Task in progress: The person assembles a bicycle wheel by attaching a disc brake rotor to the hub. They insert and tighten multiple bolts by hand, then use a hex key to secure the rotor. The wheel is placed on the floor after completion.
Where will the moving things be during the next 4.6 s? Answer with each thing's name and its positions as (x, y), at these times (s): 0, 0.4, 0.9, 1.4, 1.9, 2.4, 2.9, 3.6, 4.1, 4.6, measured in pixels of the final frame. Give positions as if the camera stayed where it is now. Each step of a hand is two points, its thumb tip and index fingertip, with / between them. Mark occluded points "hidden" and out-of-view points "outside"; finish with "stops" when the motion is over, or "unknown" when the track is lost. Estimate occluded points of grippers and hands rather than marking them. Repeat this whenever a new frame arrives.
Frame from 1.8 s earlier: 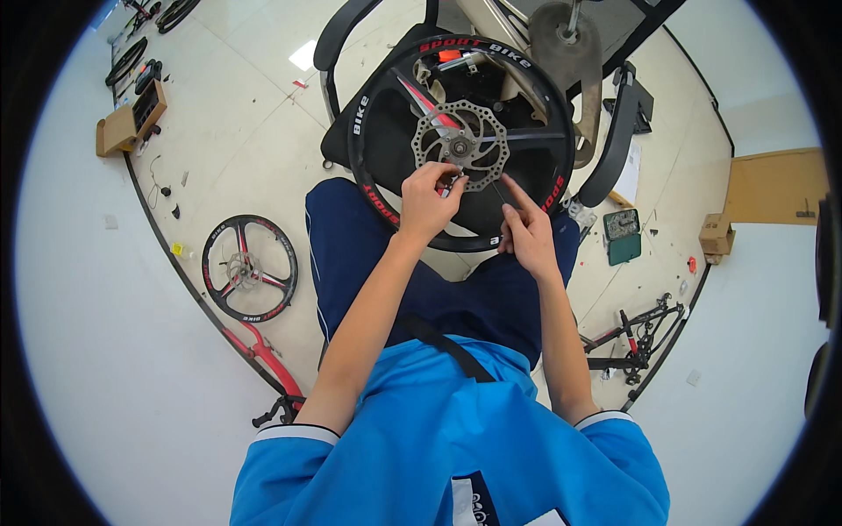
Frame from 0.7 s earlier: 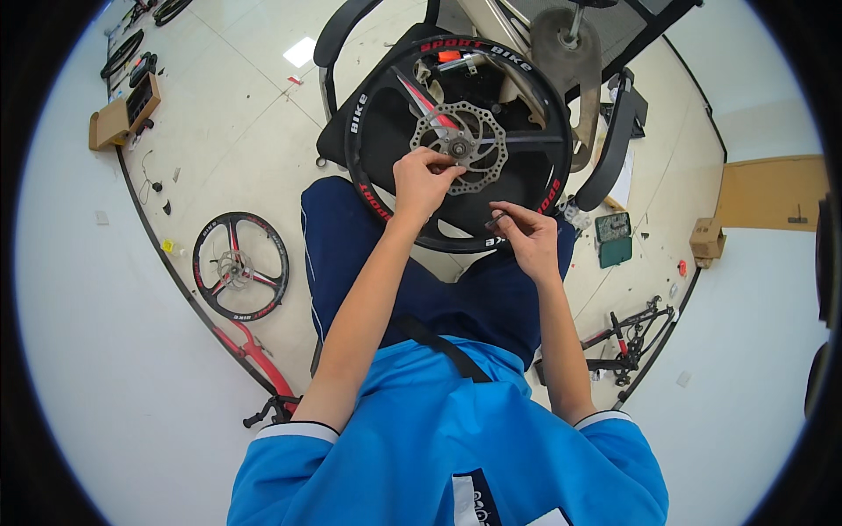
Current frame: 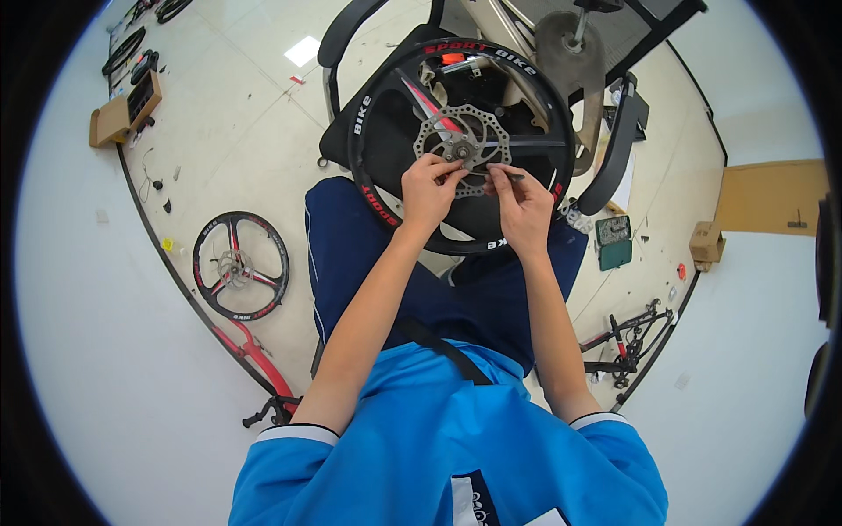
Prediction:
black hex key: (510, 175) (481, 179) (489, 173) (457, 171) (456, 177) (448, 172) (462, 173) (478, 184) stops
right hand: (495, 171)/(490, 168) (474, 173)/(472, 163) (477, 172)/(474, 161) (458, 178)/(457, 165) (458, 182)/(457, 170) (455, 178)/(446, 164) (455, 175)/(456, 164) (465, 183)/(466, 170) (463, 181)/(466, 161) (460, 181)/(466, 161)

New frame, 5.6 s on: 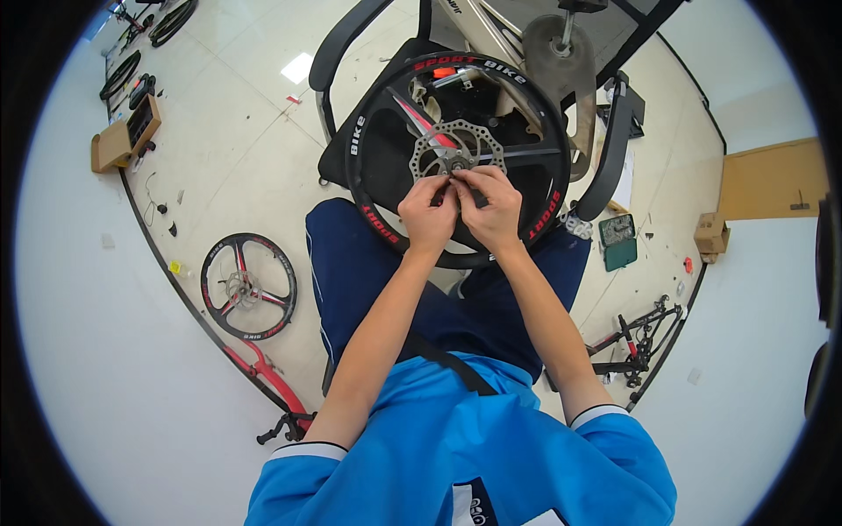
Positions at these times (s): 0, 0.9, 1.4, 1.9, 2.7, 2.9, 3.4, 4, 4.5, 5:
black hex key: (471, 191) (477, 183) (484, 186) (467, 201) (445, 222) (438, 231) (444, 226) (446, 236) (450, 232) (460, 226)
left hand: (453, 184)/(448, 175) (454, 186)/(453, 178) (458, 189)/(456, 182) (447, 193)/(449, 186) (437, 192)/(442, 184) (435, 189)/(439, 181) (432, 187)/(436, 180) (440, 208)/(439, 199) (446, 202)/(444, 192) (454, 190)/(453, 180)
right hand: (458, 183)/(457, 173) (476, 187)/(474, 179) (498, 190)/(507, 186) (478, 216)/(486, 220) (456, 232)/(457, 233) (453, 229)/(454, 231) (493, 150)/(493, 141) (484, 191)/(487, 180) (461, 191)/(464, 183) (464, 192)/(465, 184)

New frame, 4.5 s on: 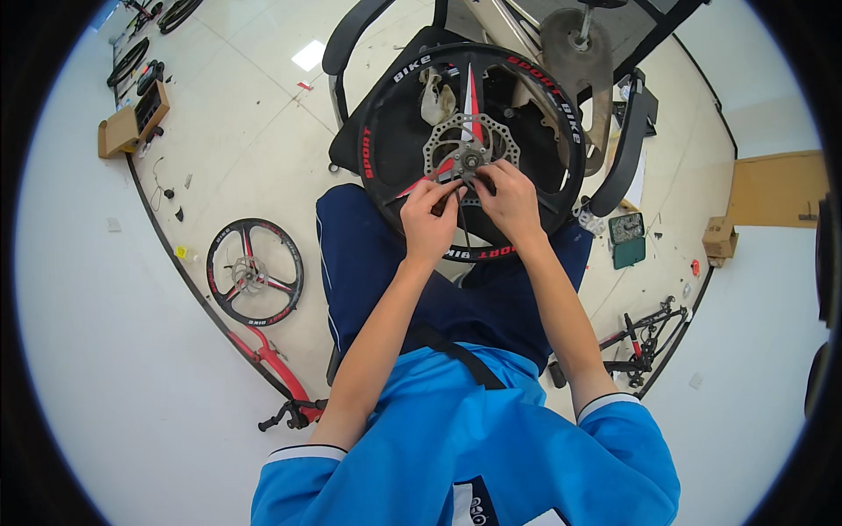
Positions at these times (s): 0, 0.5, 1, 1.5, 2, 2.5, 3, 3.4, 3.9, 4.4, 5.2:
black hex key: (463, 222) (473, 216) (474, 217) (474, 217) (464, 220) (472, 219) (452, 223) (478, 244) (533, 226) (529, 244) (523, 242)
left hand: (460, 191)/(458, 181) (469, 179)/(468, 170) (469, 178)/(468, 170) (469, 178)/(467, 169) (456, 179)/(452, 172) (464, 180)/(461, 173) (445, 186)/(443, 181) (465, 225)/(460, 218) (459, 209)/(451, 210) (476, 188)/(469, 179) (477, 178)/(471, 169)
right hand: (476, 181)/(479, 173) (478, 182)/(480, 174) (480, 181)/(479, 171) (478, 180)/(479, 169) (475, 179)/(483, 174) (475, 180)/(483, 176) (488, 188)/(492, 185) (472, 250)/(463, 264) (520, 242)/(508, 252) (505, 248)/(505, 245) (500, 247)/(501, 245)

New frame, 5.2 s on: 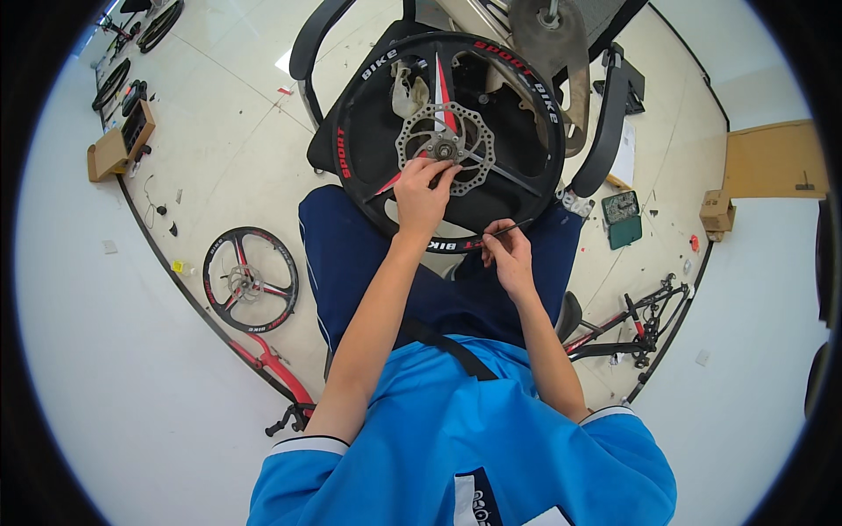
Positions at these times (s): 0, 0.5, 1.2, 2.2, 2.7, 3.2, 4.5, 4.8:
black hex key: (508, 229) (508, 229) (502, 234) (512, 214) (487, 160) (461, 170) (469, 176) (476, 172)
right hand: (485, 236)/(486, 234) (483, 238)/(484, 236) (478, 243)/(479, 241) (486, 219)/(483, 217) (462, 167)/(463, 162) (458, 173)/(459, 164) (456, 178)/(453, 164) (457, 169)/(460, 158)

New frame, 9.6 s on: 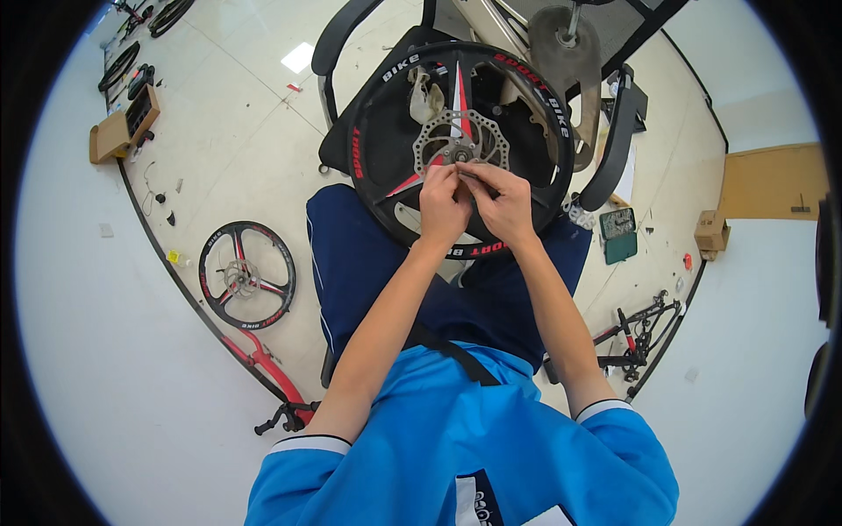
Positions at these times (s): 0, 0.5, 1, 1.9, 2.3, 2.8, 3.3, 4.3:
black hex key: (479, 181) (481, 179) (474, 172) (470, 152) (490, 171) (495, 159) (488, 144) (497, 165)
left hand: (464, 182)/(468, 170) (464, 178)/(464, 170) (462, 179)/(458, 164) (468, 174)/(462, 172) (466, 180)/(464, 177) (471, 171)/(470, 164) (475, 166)/(471, 161) (478, 171)/(476, 160)
right hand: (466, 180)/(466, 166) (464, 175)/(465, 162) (485, 178)/(482, 169) (480, 152)/(477, 140) (504, 172)/(509, 161) (512, 163)/(517, 153) (501, 141)/(499, 124) (512, 167)/(508, 157)

